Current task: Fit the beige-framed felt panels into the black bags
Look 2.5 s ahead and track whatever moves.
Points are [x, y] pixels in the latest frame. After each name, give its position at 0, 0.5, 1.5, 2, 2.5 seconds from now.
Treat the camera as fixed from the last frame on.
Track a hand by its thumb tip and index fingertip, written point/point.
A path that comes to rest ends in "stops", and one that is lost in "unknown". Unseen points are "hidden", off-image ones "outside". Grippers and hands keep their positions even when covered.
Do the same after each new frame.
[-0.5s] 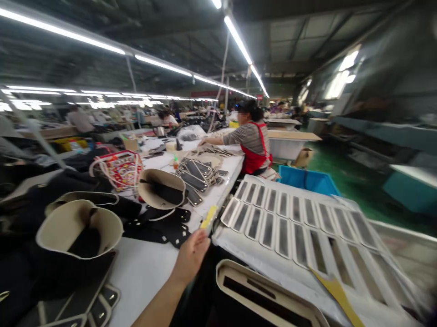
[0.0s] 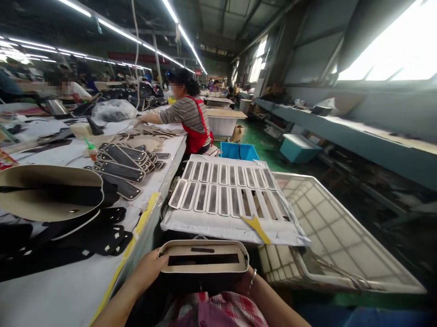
left hand: [169, 254]/[171, 251] [165, 261]/[164, 270] [160, 255]/[157, 269] [158, 267]/[158, 277] [165, 256]/[158, 272]

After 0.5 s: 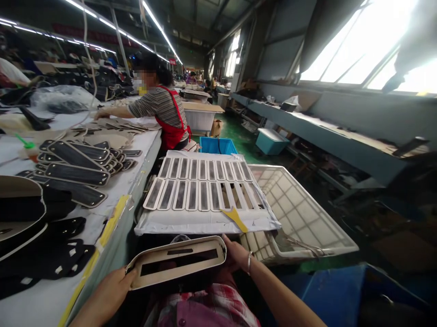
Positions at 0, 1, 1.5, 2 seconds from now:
left hand: [138, 269]/[137, 279] [130, 263]/[128, 279] [129, 277]/[130, 288] [136, 264]/[129, 283]

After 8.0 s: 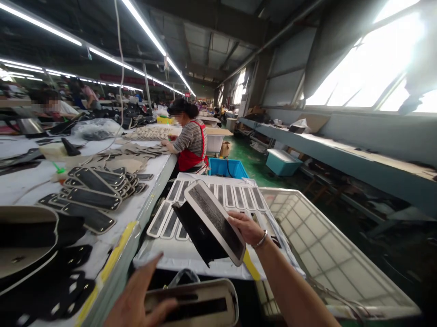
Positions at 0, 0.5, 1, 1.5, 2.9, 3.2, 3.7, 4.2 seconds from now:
black bag with beige interior: [191, 306] [191, 306] [191, 306] [191, 306] outside outside [172, 326] [178, 316]
beige-framed felt panel with black lining: [214, 221] [192, 249] [197, 238] [186, 239] [174, 321] [172, 322] [176, 318] [184, 308]
left hand: [164, 277]/[155, 240] [163, 246]/[155, 246] [183, 252]/[176, 250] [143, 296]/[139, 287] [123, 324]/[130, 306] outside/[129, 298] [171, 314]/[173, 311] [194, 309]/[192, 304]
right hand: [229, 219]/[220, 218] [224, 267]/[213, 219] [193, 290]/[205, 224] [208, 269]/[202, 235] outside/[185, 306] outside/[182, 306] outside/[186, 303] unknown

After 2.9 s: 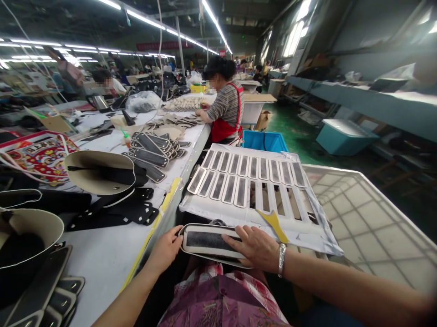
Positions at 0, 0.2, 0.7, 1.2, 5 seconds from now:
black bag with beige interior: [217, 250] [216, 251] [213, 246] [217, 243] [226, 246]
beige-framed felt panel with black lining: [216, 243] [214, 243] [217, 241] [223, 239] [226, 242]
left hand: [183, 235]/[184, 228] [180, 236]/[184, 223] [215, 236]/[216, 236] [231, 241]/[229, 238] [188, 230]/[182, 239]
right hand: [242, 260]/[224, 236] [238, 263]/[222, 236] [233, 263]/[224, 237] unknown

